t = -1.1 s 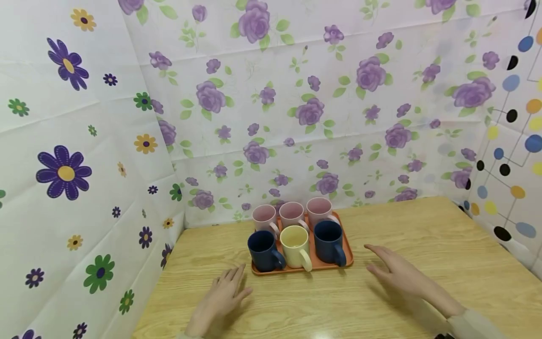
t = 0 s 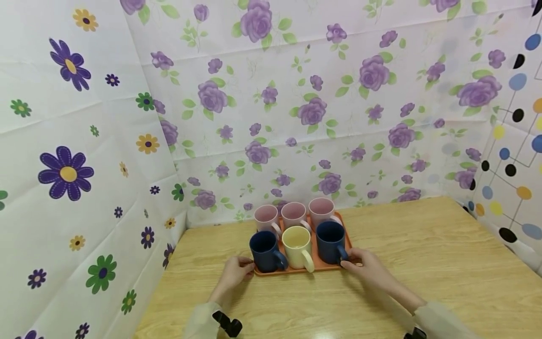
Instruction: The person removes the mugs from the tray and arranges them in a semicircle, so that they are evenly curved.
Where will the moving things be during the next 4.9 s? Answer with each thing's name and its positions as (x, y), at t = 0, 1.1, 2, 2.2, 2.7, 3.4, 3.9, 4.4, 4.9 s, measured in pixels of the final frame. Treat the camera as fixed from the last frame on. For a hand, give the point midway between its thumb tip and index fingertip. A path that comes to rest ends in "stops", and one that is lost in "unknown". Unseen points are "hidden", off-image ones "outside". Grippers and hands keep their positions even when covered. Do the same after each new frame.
dark blue mug: (331, 242) (329, 243) (333, 247) (334, 249) (332, 255) (320, 272) (302, 300) (279, 324) (260, 331)
right hand: (335, 258) (339, 254) (346, 257) (347, 258) (346, 263) (340, 279) (325, 302) (305, 326) (286, 338)

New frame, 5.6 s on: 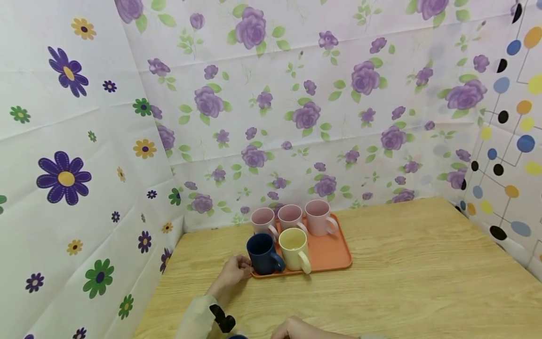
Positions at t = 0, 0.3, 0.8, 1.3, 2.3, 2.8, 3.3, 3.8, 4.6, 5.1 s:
pale yellow mug: (294, 249) (294, 249) (294, 249) (294, 249) (294, 248) (299, 247) (298, 257) (290, 268) (272, 290) (261, 308)
right hand: outside outside (279, 289) (298, 260) (300, 264) (305, 262) (308, 272) (304, 282) (291, 299) (282, 310)

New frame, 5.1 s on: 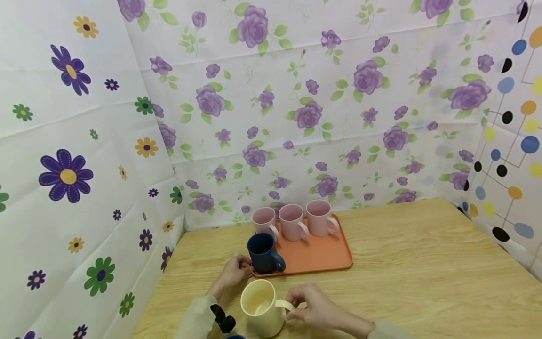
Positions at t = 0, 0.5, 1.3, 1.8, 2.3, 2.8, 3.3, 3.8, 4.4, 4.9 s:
dark blue mug: (263, 253) (263, 253) (263, 253) (263, 253) (262, 252) (263, 252) (264, 252) (270, 252) stops
right hand: (282, 310) (278, 310) (278, 296) (280, 268) (278, 256) (274, 258) (275, 260) (276, 262) (280, 262) (282, 264)

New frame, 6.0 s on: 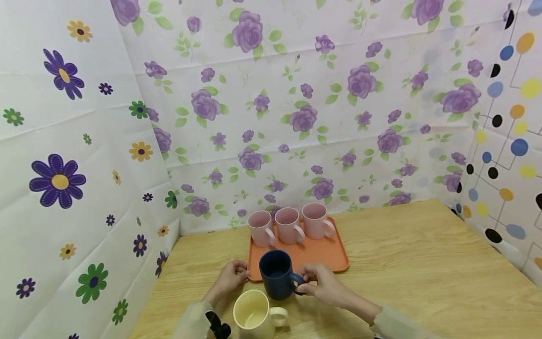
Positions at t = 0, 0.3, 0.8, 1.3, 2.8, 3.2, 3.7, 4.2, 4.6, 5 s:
dark blue mug: (277, 274) (280, 280) (284, 285) stops
right hand: (293, 282) (297, 286) (302, 291) (305, 292) (310, 277) (316, 264) (327, 234) (322, 231) (322, 237) (326, 239)

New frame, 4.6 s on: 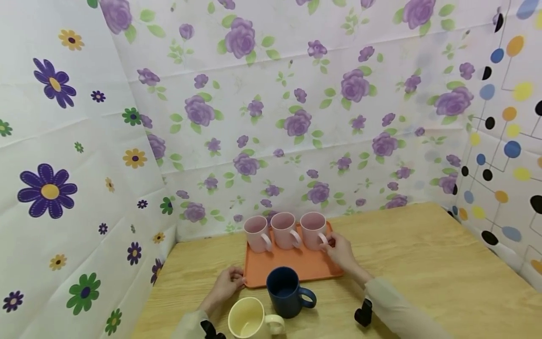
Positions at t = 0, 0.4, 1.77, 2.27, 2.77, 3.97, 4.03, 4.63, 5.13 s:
pink mug: (314, 231) (317, 232) (323, 252) (326, 269) (328, 281) (333, 282) stops
right hand: (318, 241) (322, 243) (333, 265) (341, 282) (346, 294) (350, 295) (350, 293) (342, 265) (322, 242)

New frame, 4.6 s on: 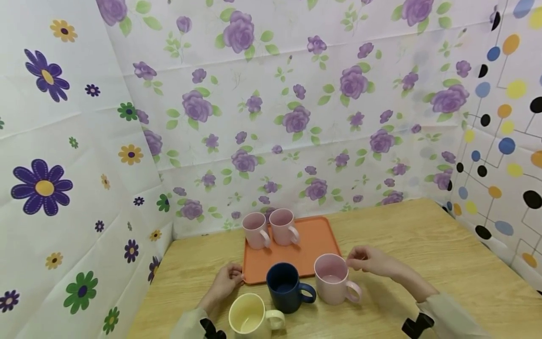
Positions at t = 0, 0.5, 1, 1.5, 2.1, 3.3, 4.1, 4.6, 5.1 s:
pink mug: (283, 227) (283, 227) (283, 227) (283, 227) (283, 227) (302, 239) (310, 236) (323, 231) (336, 234)
right hand: (341, 261) (321, 238) (301, 233) (296, 230) (293, 230) (313, 244) (322, 238) (334, 235) (348, 239)

